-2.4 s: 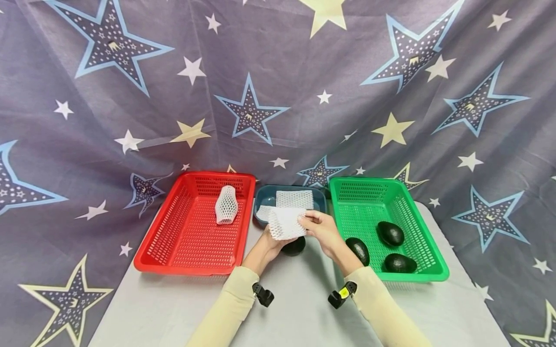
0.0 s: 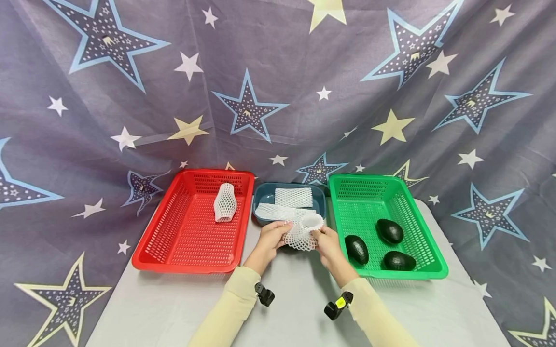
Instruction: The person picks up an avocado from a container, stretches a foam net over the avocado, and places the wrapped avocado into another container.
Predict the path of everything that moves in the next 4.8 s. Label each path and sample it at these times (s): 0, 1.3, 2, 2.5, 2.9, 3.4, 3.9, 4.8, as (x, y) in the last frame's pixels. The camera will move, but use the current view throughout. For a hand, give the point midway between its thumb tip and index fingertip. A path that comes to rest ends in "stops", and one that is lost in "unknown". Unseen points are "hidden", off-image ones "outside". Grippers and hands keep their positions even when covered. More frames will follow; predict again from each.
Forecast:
white foam net: (303, 232) (301, 238) (299, 237) (292, 238) (291, 238) (294, 236) (292, 236) (289, 240)
left hand: (286, 224) (283, 229) (279, 229) (274, 229) (273, 230) (277, 232) (275, 233) (270, 235)
right hand: (303, 229) (299, 238) (297, 235) (296, 237) (297, 234) (301, 229) (297, 231) (294, 239)

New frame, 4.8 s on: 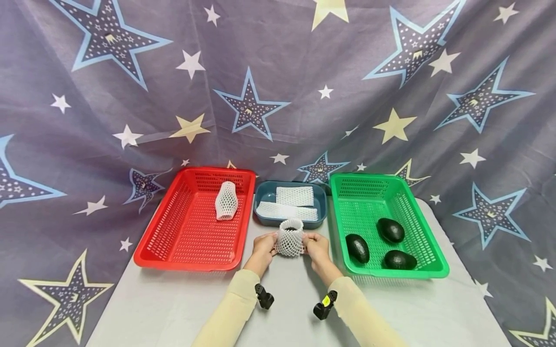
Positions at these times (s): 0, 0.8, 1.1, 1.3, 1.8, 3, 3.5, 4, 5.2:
dark avocado: (291, 244) (293, 244) (292, 243) (292, 243) (292, 243) (289, 224) (290, 217) stops
white foam net: (290, 238) (293, 240) (292, 240) (292, 241) (292, 240) (289, 227) (290, 218) stops
left hand: (271, 233) (272, 240) (274, 241) (273, 241) (272, 240) (277, 221) (277, 216) (278, 217) (284, 214)
right hand: (295, 237) (299, 240) (298, 240) (299, 241) (300, 238) (290, 229) (294, 219) stops

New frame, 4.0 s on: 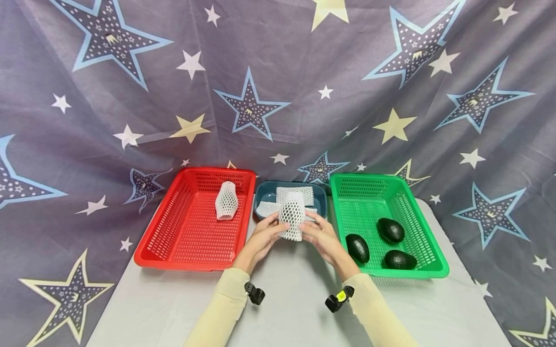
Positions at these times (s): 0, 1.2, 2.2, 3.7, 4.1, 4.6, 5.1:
dark avocado: (293, 216) (293, 214) (266, 191) (202, 187) (204, 196) (208, 195) (213, 195)
white foam net: (293, 216) (293, 215) (266, 191) (202, 187) (204, 196) (208, 195) (213, 195)
left hand: (279, 217) (284, 214) (263, 192) (201, 189) (200, 199) (202, 197) (206, 196)
right hand: (295, 218) (293, 216) (272, 206) (237, 234) stops

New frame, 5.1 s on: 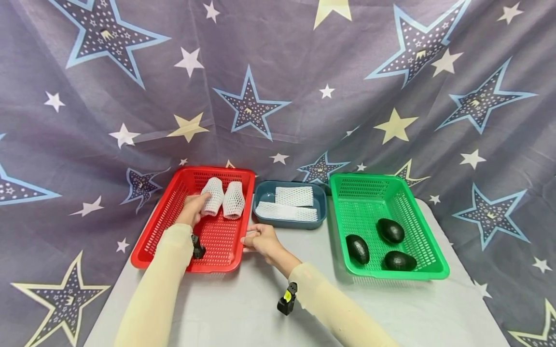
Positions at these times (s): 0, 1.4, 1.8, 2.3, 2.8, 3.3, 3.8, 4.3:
left hand: (205, 196) (202, 205) (199, 205) (204, 184) (276, 190) (325, 224) (334, 231) (334, 233)
right hand: (236, 235) (236, 235) (236, 235) (249, 218) (307, 177) (352, 184) (364, 201) (375, 213)

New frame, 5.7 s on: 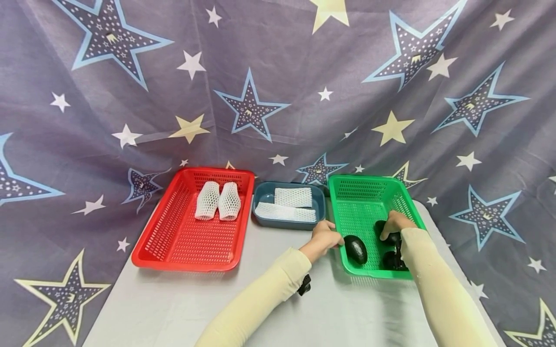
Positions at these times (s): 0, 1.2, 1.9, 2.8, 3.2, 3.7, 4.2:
dark avocado: (387, 231) (376, 212) (351, 200) (320, 220) (309, 216) (304, 215) (301, 219)
left hand: (332, 234) (333, 237) (331, 232) (305, 211) (295, 210) (289, 208) (285, 215)
right hand: (378, 230) (364, 208) (342, 196) (308, 218) (304, 213) (305, 210) (302, 216)

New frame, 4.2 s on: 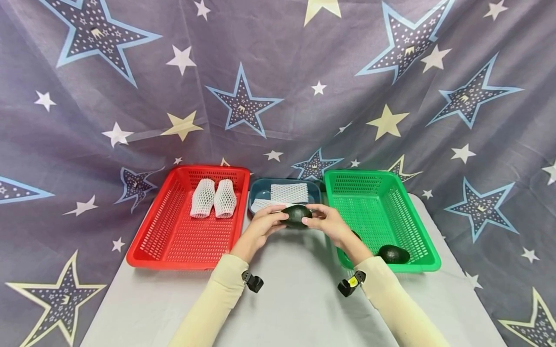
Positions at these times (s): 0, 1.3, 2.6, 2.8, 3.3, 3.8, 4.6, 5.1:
dark avocado: (296, 216) (289, 237) stops
left hand: (281, 212) (274, 233) stops
right hand: (297, 212) (287, 235) (287, 231) (287, 231) (291, 201) (292, 186) (293, 196) (293, 191)

